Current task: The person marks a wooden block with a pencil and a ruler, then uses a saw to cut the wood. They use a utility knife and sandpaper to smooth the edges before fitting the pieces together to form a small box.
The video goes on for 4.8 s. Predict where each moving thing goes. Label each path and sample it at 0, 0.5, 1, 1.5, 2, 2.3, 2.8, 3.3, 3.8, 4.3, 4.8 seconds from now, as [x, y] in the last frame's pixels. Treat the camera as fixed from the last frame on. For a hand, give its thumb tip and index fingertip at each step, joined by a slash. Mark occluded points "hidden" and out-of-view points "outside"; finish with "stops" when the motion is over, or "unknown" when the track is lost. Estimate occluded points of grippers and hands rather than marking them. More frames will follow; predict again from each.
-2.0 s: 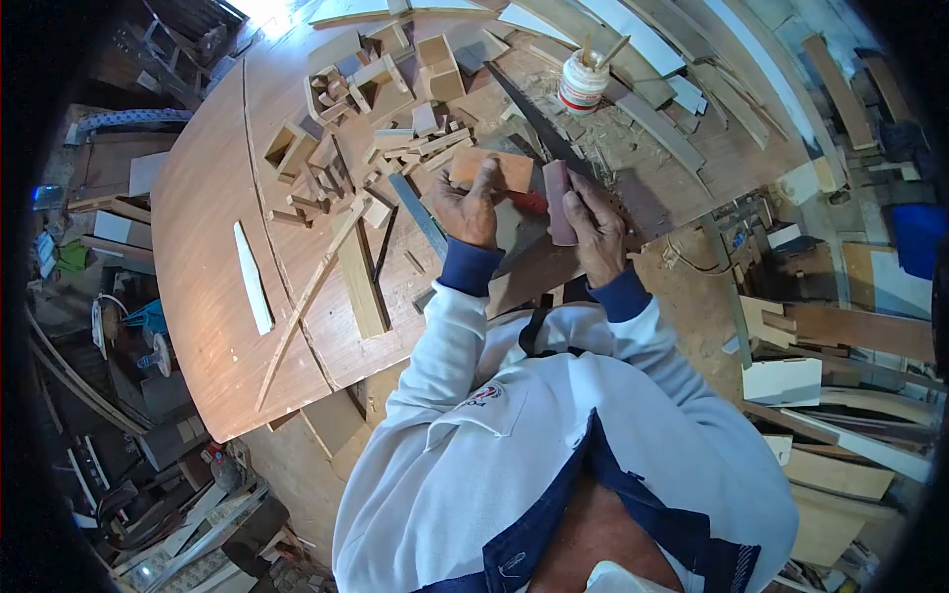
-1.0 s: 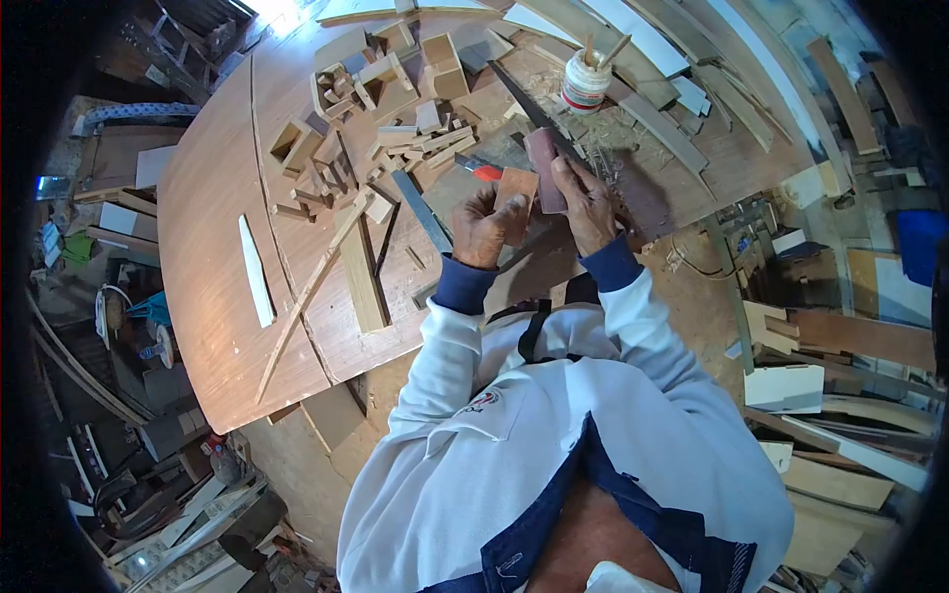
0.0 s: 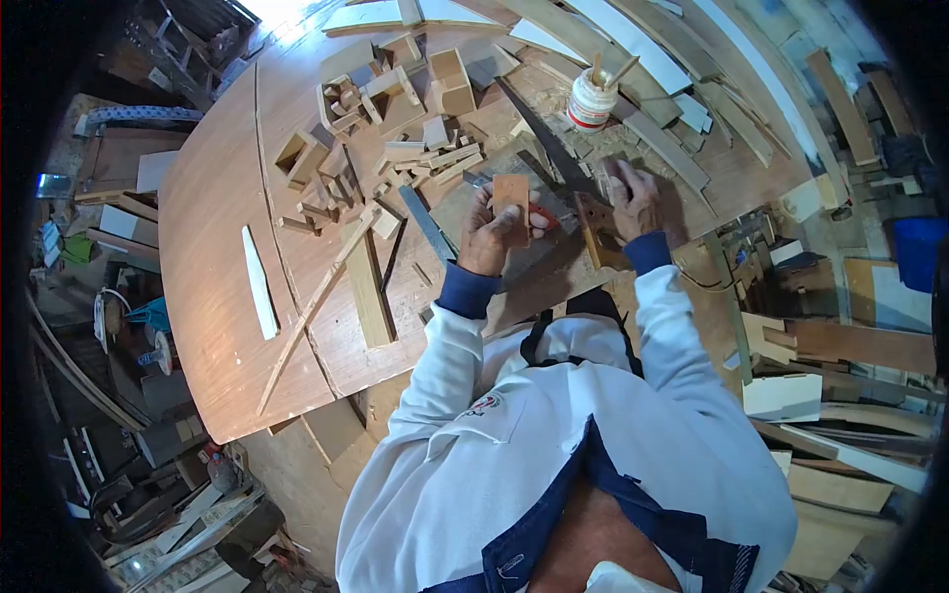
small flat wooden panel: [510, 205] [511, 190] [521, 180] [502, 157] [523, 132] [535, 142] [548, 167] [520, 209] [558, 198] [550, 241] [541, 236]
small open wooden box: [451, 82] [451, 82] [451, 82] [451, 82] [451, 82] [449, 75] [445, 64] [425, 133] [479, 209] [501, 217] [502, 218]
left hand: [512, 203]/[515, 189] [513, 196]/[512, 174] [505, 196]/[502, 183] [484, 157]/[477, 143] [459, 124]/[432, 97] [463, 96]/[443, 70] [471, 72]/[460, 69] [439, 148]/[437, 138] [521, 232]/[513, 221] [524, 260]/[521, 238] [530, 273]/[534, 238]
right hand: [611, 181]/[618, 159] [599, 167]/[607, 156] [552, 185]/[553, 172] [534, 173]/[527, 164] [535, 136]/[531, 152] [543, 146]/[540, 159] [558, 178]/[561, 186] [533, 221]/[537, 215] [567, 203]/[570, 218] [550, 250]/[560, 254] [531, 246]/[543, 248]

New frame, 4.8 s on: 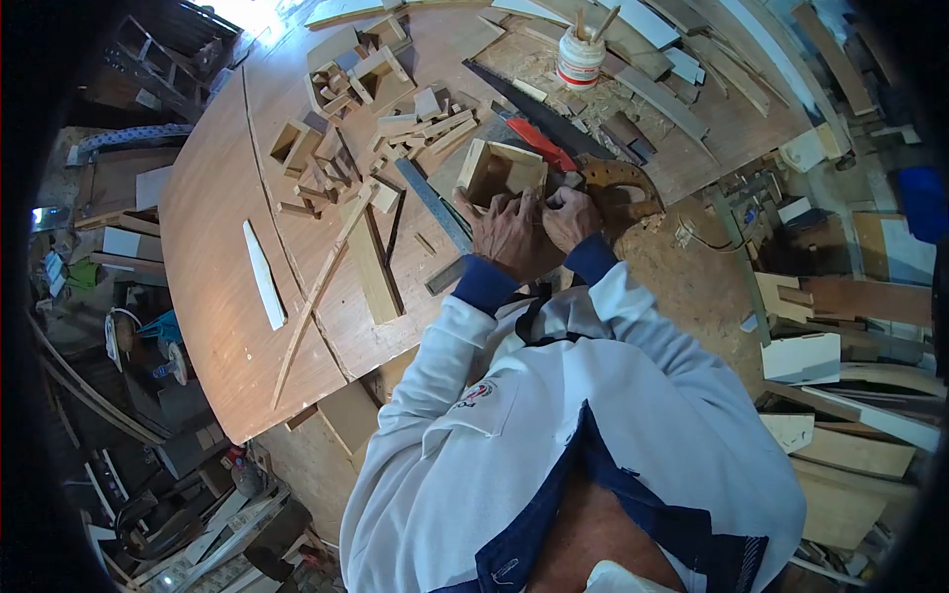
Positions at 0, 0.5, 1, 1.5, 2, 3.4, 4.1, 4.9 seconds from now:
small flat wooden panel: [543, 193] [535, 188] [519, 176] [518, 182] [521, 188] [525, 195] [522, 193] [533, 188]
small open wooden box: [501, 178] [497, 178] [482, 179] stops
left hand: [534, 228]/[535, 191] [522, 217]/[517, 191] [520, 219]/[513, 192] [514, 223]/[504, 181] [517, 221]/[508, 186] [517, 226]/[516, 197] [528, 221]/[525, 204] [524, 206]/[515, 208]
right hand: [533, 202]/[546, 205] [555, 175]/[553, 154] [545, 173]/[524, 163] [537, 172]/[527, 168] [538, 170]/[528, 165] [539, 169]/[530, 166] [536, 170]/[521, 169] [546, 204]/[541, 151]

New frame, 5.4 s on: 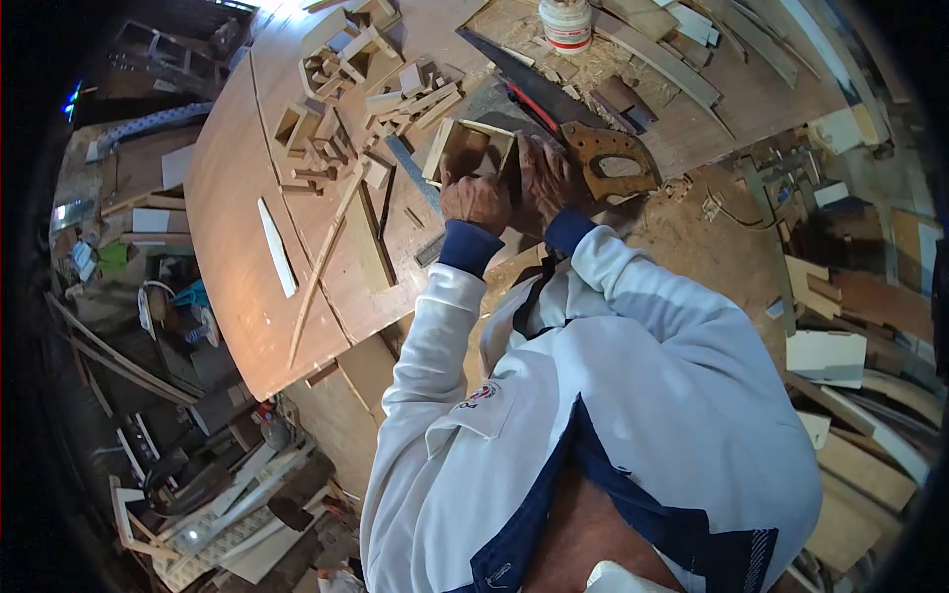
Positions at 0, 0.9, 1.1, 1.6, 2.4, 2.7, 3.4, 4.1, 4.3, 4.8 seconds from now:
left hand: [502, 183]/[494, 185] [504, 181]/[495, 187] [503, 181]/[494, 187] [505, 182]/[493, 181] [454, 189]/[451, 103] [453, 183]/[446, 103] [513, 170]/[498, 110] [497, 202]/[499, 116] stops
right hand: [501, 190]/[524, 132] [503, 186]/[525, 133] [501, 185]/[525, 133] [515, 168]/[522, 133] [498, 194]/[519, 124] [494, 196]/[518, 125] [491, 193]/[522, 127] [496, 196]/[520, 127] stops

